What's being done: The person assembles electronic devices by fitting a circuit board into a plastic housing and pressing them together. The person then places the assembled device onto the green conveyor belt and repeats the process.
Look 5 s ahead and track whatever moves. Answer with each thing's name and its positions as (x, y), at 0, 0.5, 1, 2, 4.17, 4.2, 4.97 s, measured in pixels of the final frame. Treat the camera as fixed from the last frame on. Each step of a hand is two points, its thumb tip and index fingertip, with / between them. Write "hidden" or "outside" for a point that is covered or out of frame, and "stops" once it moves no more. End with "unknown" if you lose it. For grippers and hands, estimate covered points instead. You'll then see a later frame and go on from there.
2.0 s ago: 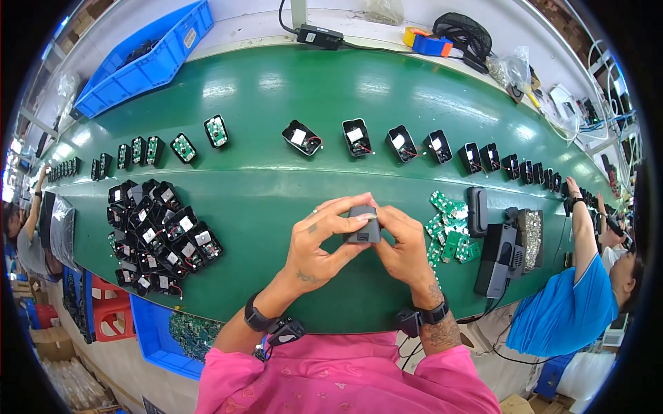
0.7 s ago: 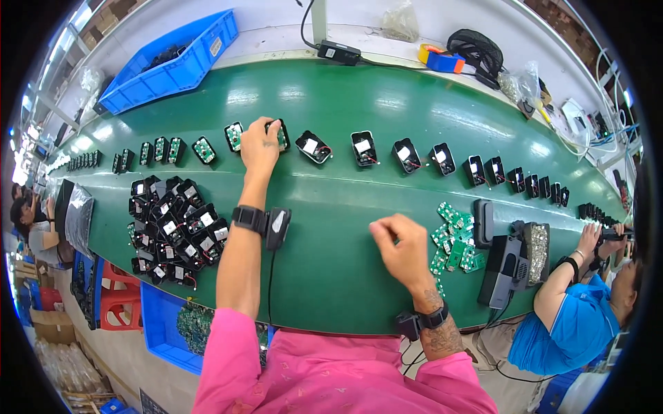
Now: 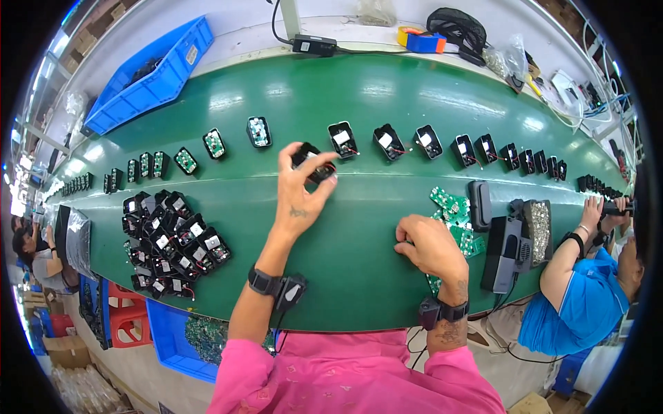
black plastic housing: (313, 164) (325, 198) (340, 202) (335, 203) (355, 218) stops
green circuit board: hidden (381, 239) (360, 220) (381, 216) (371, 212) (371, 212) (362, 214)
left hand: (330, 179)/(327, 155) (347, 203)/(354, 204) (363, 229)/(367, 218) (357, 222)/(362, 212) (374, 226)/(375, 199) (373, 225)/(374, 198) (365, 225)/(365, 195)
right hand: (401, 247)/(407, 236) (389, 223)/(381, 218) (378, 211)/(377, 223) (387, 215)/(383, 219) (364, 230)/(362, 222) (365, 228)/(363, 220) (375, 213)/(376, 209)

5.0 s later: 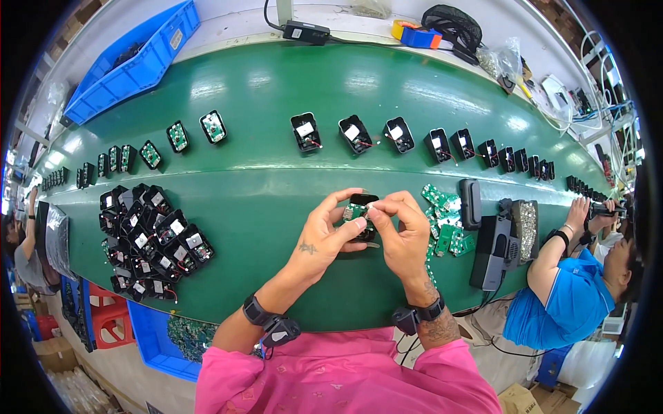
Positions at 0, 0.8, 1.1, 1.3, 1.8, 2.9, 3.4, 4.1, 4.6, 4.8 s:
black plastic housing: (362, 215) (357, 201) (354, 204) (349, 197) (365, 201) (368, 199) (357, 199) (362, 223) (329, 204) (339, 215)
green circuit board: (357, 212) (354, 215) (356, 216) (352, 205) (364, 213) (368, 209) (360, 211) (341, 208) (328, 205) (337, 214)
left hand: (361, 223)/(360, 192) (351, 221)/(359, 189) (349, 222)/(357, 192) (349, 214)/(347, 182) (359, 227)/(356, 180) (351, 218)/(355, 185) (353, 213)/(349, 186) (369, 243)/(366, 200) (316, 185)/(332, 205) (334, 198)/(346, 225)
right hand: (372, 212)/(372, 207) (362, 226)/(366, 226) (362, 224)/(365, 224) (365, 214)/(368, 211) (375, 212)/(372, 210) (364, 216)/(365, 228) (357, 221)/(367, 216) (367, 233)/(361, 208) (338, 257)/(346, 228) (338, 252)/(346, 239)

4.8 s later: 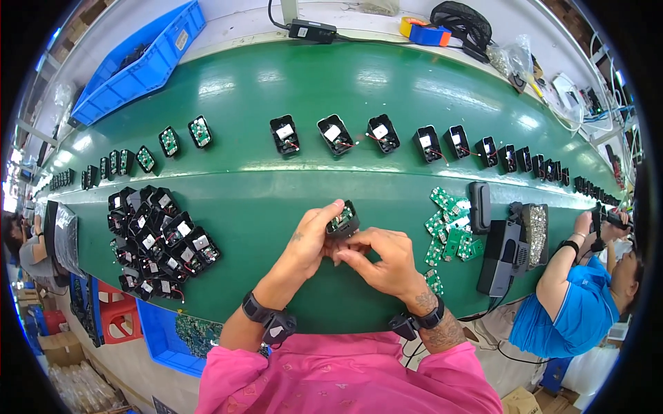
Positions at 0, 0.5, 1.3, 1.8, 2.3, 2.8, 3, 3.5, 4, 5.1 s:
black plastic housing: (342, 220) (235, 131) (225, 124) stops
black plastic housing: (285, 136) (285, 136) (294, 159) (326, 186) (334, 190) (351, 202) (361, 211) (364, 214) (365, 212) (343, 195)
green circuit board: (340, 219) (235, 131) (225, 123) stops
green circuit board: hidden hidden (420, 197) (354, 212) (348, 209) (348, 206) (349, 215) (351, 219) (359, 213) (345, 212)
left hand: (338, 202)/(350, 229) (231, 119)/(226, 114) (313, 176)/(299, 133) (337, 205)/(342, 202) (348, 222)/(354, 192) (351, 224)/(343, 181) (357, 226)/(353, 187) (361, 226)/(358, 193) (359, 220)/(357, 193) (339, 215)/(329, 174)
right hand: (340, 256)/(349, 244) (422, 194)/(423, 196) (416, 201)/(424, 179) (363, 208)/(368, 191) (360, 209)/(367, 200) (361, 211)/(370, 200) (359, 216)/(358, 206) (358, 216)/(360, 211) (361, 214)/(364, 208) (357, 220)/(359, 215)

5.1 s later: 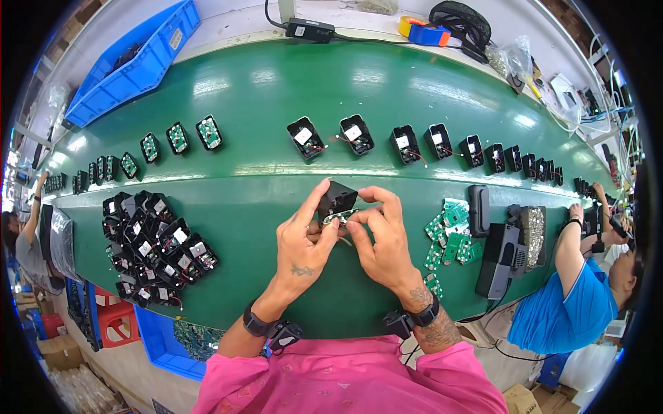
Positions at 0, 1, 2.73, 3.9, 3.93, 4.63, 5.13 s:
black plastic housing: (338, 201) (339, 209) (353, 200) (344, 218) stops
green circuit board: (340, 217) (342, 223) (349, 215) (348, 244) (347, 242) (346, 215) (347, 231)
left hand: (333, 221)/(322, 180) (336, 225)/(330, 185) (361, 231)/(357, 180) (344, 237)/(338, 208) (343, 236)/(338, 207) (343, 227)/(340, 198) (339, 227)/(325, 190)

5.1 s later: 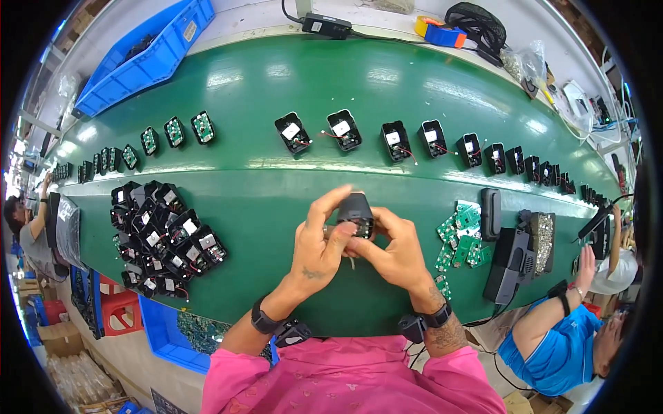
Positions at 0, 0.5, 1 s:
black plastic housing: (355, 214) (358, 233) (359, 230)
left hand: (351, 224)/(338, 186) (358, 249)/(357, 211) (357, 246)/(354, 210)

